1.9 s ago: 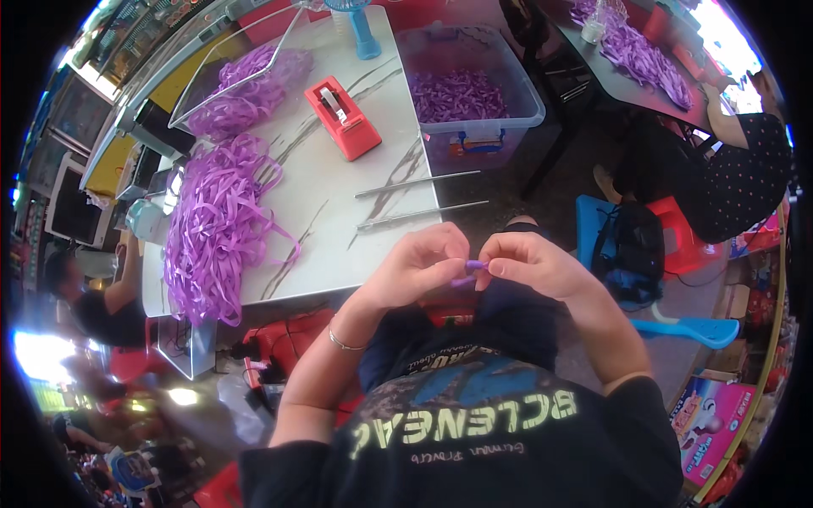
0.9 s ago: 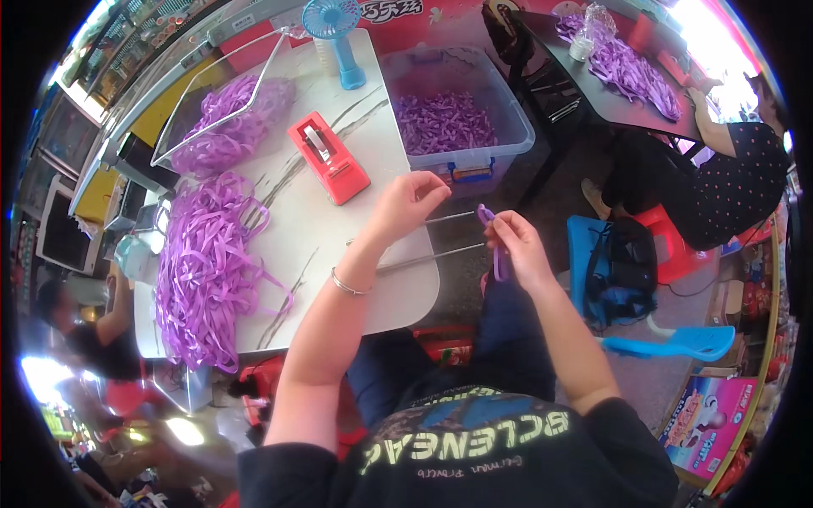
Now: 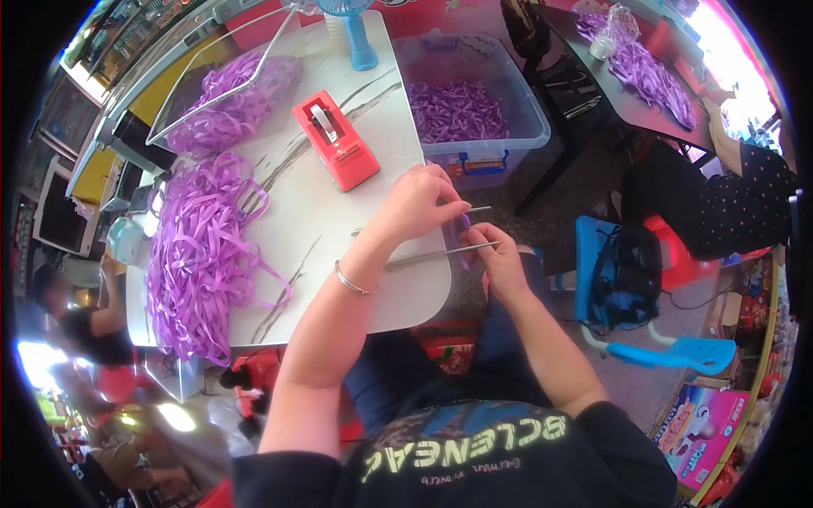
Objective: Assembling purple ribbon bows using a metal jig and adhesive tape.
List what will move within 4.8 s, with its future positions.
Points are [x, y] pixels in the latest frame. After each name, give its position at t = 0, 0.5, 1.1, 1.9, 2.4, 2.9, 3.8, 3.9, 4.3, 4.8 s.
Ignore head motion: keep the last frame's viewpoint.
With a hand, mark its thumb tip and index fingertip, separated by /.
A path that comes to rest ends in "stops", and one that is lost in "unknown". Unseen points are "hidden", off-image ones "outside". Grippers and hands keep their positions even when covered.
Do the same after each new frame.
purple ribbon loop: [465, 234] [469, 276] [475, 315] [494, 224] [452, 191] [463, 239] [478, 227] [471, 248] [473, 276] [478, 270]
right hand: [470, 234]/[462, 238] [482, 323]/[474, 326] [486, 419]/[479, 412] [620, 200]/[526, 185] [441, 119]/[434, 134] [464, 264]/[454, 277] [513, 177]/[485, 196] [527, 242]/[503, 258] [498, 356]/[485, 353] [511, 323]/[489, 315]

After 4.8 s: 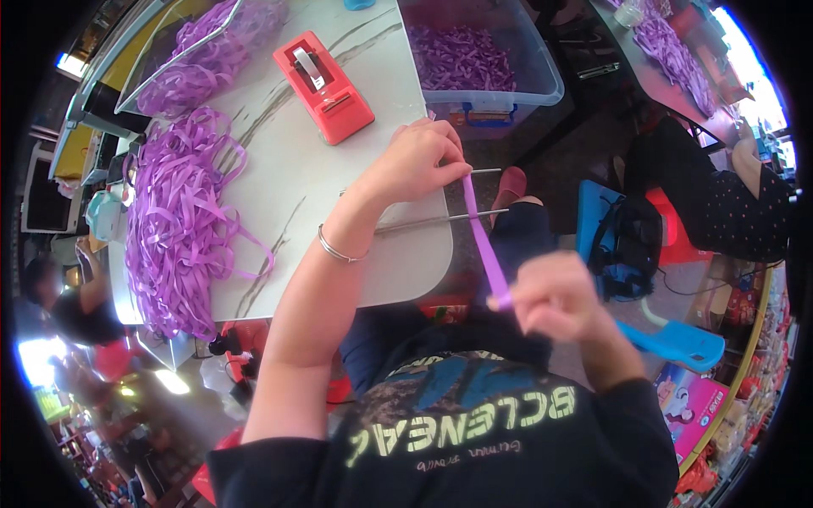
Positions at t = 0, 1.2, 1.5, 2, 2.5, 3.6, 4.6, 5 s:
purple ribbon loop: [484, 241] [468, 191] [469, 194] [468, 196] [469, 192] [474, 203] [476, 223] [474, 214]
left hand: [461, 169]/[457, 168] [468, 193]/[458, 169] [468, 197]/[461, 166] [472, 172]/[468, 139] [453, 230]/[478, 232] [460, 225]/[474, 242] stops
right hand: [520, 309]/[496, 298] [474, 214]/[469, 214] [477, 219]/[469, 214] [474, 223]/[465, 231] [477, 223]/[470, 233] [335, 79]/[343, 91] [349, 116]/[357, 123] [356, 111]/[372, 111]

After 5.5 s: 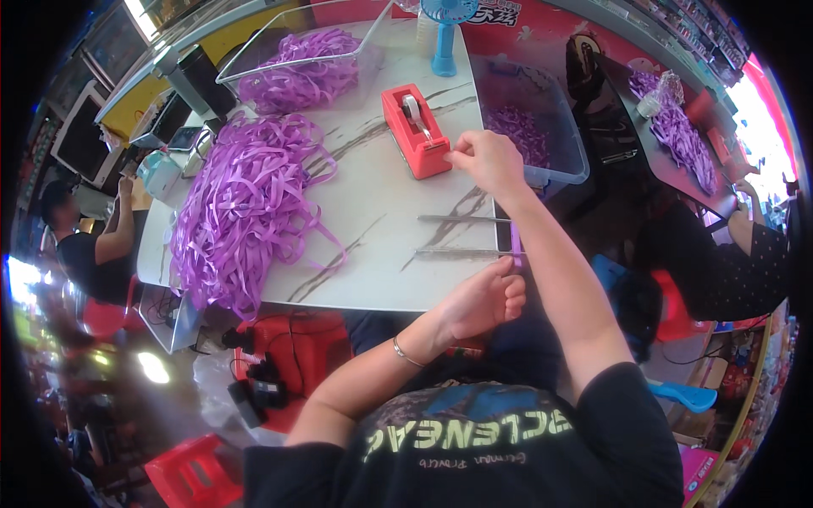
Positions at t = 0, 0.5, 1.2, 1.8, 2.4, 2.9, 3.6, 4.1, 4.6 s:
piece of clear adhesive tape: [445, 155] [509, 229] hidden hidden hidden hidden hidden hidden hidden
left hand: [509, 257]/[506, 287] [510, 259]/[516, 268] stops
right hand: [453, 155]/[462, 155] [510, 228]/[515, 231] [516, 240]/[522, 236] [537, 220]/[540, 230] [506, 237]/[492, 233] [509, 236]/[500, 243] [519, 237]/[511, 246] [508, 244]/[500, 253] [516, 231]/[503, 246]

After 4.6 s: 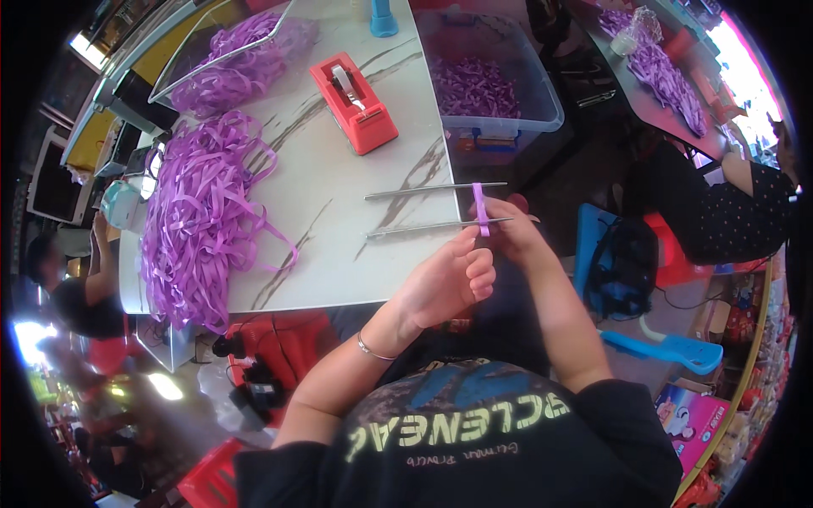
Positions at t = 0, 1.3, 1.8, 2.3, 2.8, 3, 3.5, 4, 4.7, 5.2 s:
purple ribbon loop: [481, 210] [482, 212] [485, 209] [552, 197] [547, 252] [540, 252] [519, 256] [513, 238] [517, 140] hidden
purple ribbon loop: hidden hidden hidden hidden hidden [199, 210] [388, 297] [342, 200] [331, 235] [339, 229]
left hand: [472, 240]/[480, 240] [472, 241]/[481, 241] [477, 232]/[479, 250] [354, 239]/[367, 217] [196, 222]/[195, 213] [190, 216]/[187, 209] [337, 311]/[346, 299] [290, 142]/[303, 135] [284, 190]/[295, 178] [270, 198]/[285, 179]
right hand: [485, 195]/[473, 212] [485, 206]/[465, 211] [488, 188]/[470, 196] [549, 189]/[535, 188] [546, 248]/[540, 243] [538, 251]/[531, 245] [518, 248]/[511, 243] [512, 240]/[506, 235] [526, 141]/[519, 125] [429, 353]/[400, 346]

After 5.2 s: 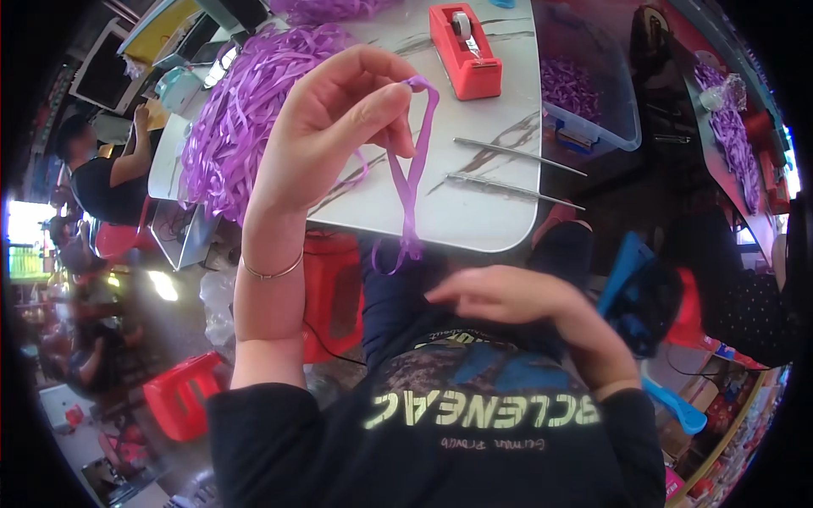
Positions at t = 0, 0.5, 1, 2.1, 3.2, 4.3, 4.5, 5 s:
purple ribbon loop: [413, 165] [359, 179] [143, 210] [428, 99] stops
purple ribbon loop: [391, 258] [398, 263] [406, 291] [530, 256] [583, 237] [556, 247] [542, 230] [542, 226]
left hand: [395, 89]/[411, 80] [273, 79]/[307, 62] unknown
right hand: [466, 314]/[438, 299] [402, 295]/[392, 272] [463, 328]/[469, 322] [539, 236]/[526, 194] [610, 242]/[602, 229] [584, 294]/[586, 288] [552, 321]/[554, 318] [552, 328]/[553, 324]

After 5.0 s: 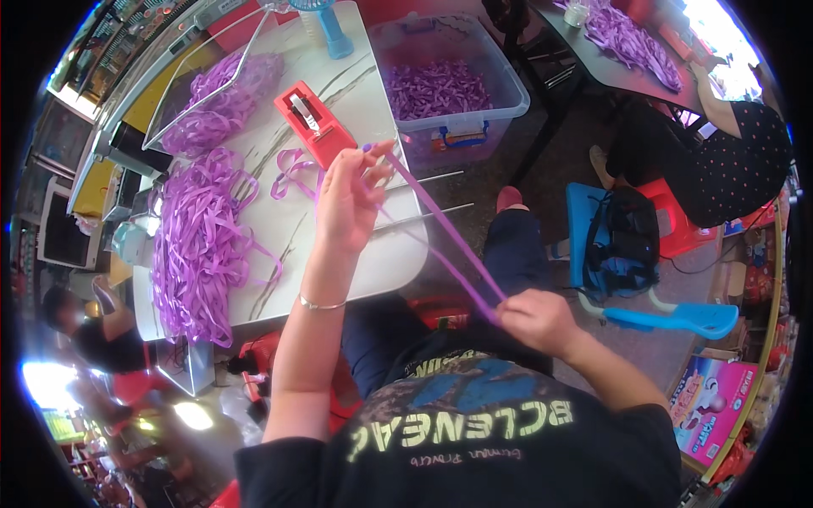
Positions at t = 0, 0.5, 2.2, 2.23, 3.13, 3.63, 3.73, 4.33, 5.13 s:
purple ribbon loop: [438, 239] [491, 239] [450, 207] [451, 210] [468, 280] [469, 287] [470, 286] [485, 235] [448, 189]
left hand: [355, 152]/[366, 163] [413, 224]/[415, 238] [439, 178]/[432, 177] [439, 179]/[432, 176] [438, 169]/[431, 168] [436, 168]/[426, 167] [436, 169]/[426, 168] [434, 171]/[431, 172] [426, 181]/[430, 179]
right hand: [508, 320]/[506, 316] [561, 253]/[568, 230] [457, 224]/[449, 228] [458, 231]/[450, 234] [498, 373]/[490, 367] [494, 392]/[490, 389] [495, 392]/[489, 389] [558, 324]/[509, 272] [436, 144]/[431, 158]

